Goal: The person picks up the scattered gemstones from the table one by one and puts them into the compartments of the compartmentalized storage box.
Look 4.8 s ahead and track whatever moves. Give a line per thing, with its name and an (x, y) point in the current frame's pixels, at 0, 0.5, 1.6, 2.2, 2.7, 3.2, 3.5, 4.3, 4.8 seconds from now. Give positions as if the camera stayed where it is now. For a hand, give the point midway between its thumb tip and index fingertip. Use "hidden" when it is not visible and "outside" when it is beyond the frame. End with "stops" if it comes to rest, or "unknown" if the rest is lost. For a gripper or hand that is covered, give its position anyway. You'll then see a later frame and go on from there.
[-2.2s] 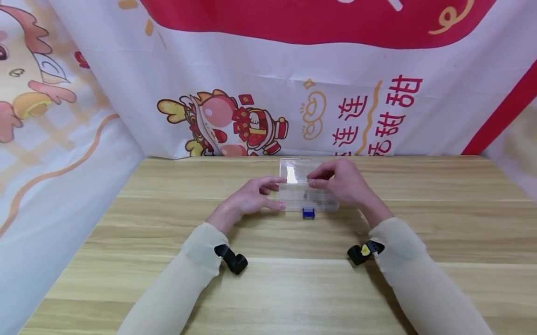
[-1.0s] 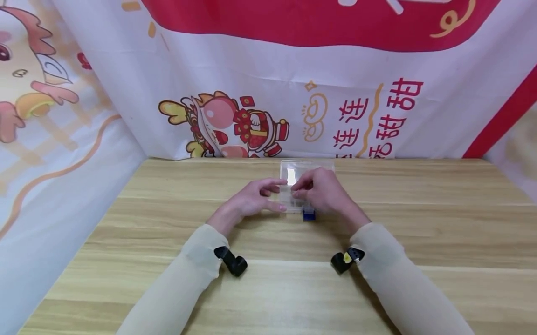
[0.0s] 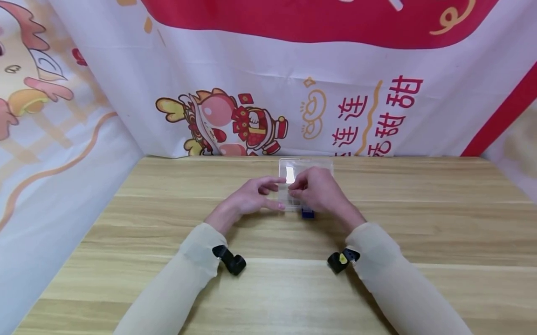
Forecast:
small pale gemstone: hidden hidden hidden (362, 218) (362, 218) (363, 217) (361, 217) (358, 215) (353, 209)
right hand: (286, 193) (285, 192) (286, 189) (323, 187) (353, 212) (355, 216) (354, 216) (355, 217) (351, 210)

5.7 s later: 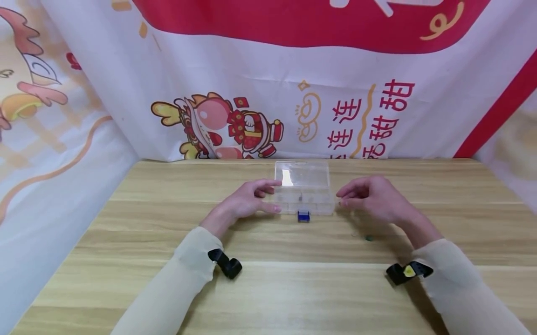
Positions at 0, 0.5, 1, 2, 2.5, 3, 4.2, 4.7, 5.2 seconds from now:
small pale gemstone: (339, 200) (336, 200) (331, 202) (330, 203) (330, 203) (329, 204) (329, 205) hidden hidden

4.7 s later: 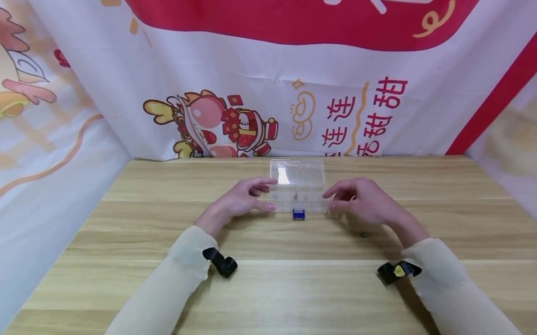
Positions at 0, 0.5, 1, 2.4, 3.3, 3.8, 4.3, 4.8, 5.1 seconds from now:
translucent yellowish gemstone: (348, 233) (348, 233) (348, 233) (345, 231) (326, 200) (323, 197) (316, 196) (309, 196) (310, 197)
right hand: (322, 203) (332, 206) (341, 222) (342, 230) (323, 201) (319, 197) (313, 197) (306, 196) (308, 197)

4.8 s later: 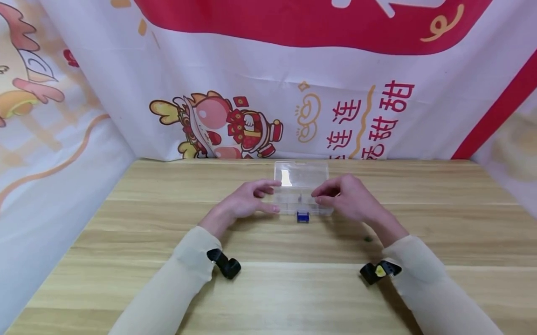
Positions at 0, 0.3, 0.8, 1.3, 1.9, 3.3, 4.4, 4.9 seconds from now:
right hand: (311, 198) (312, 200) (315, 201) (313, 203) (313, 203) (324, 203) (365, 235) (363, 239)

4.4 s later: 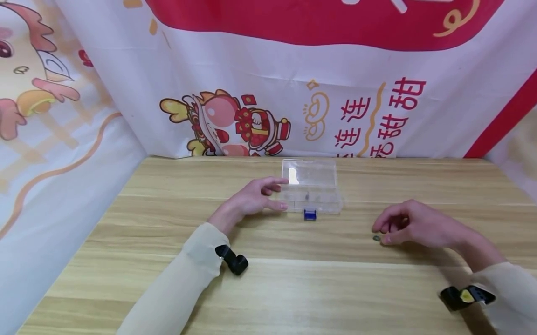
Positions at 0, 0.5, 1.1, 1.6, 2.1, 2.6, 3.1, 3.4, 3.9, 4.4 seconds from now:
dark green gemstone: (377, 238) (376, 239) (374, 234) (352, 212) (335, 203) (322, 198) (311, 195) (307, 198) stops
right hand: (372, 234) (370, 238) (369, 234) (348, 213) (332, 202) (320, 197) (308, 195) (304, 197) stops

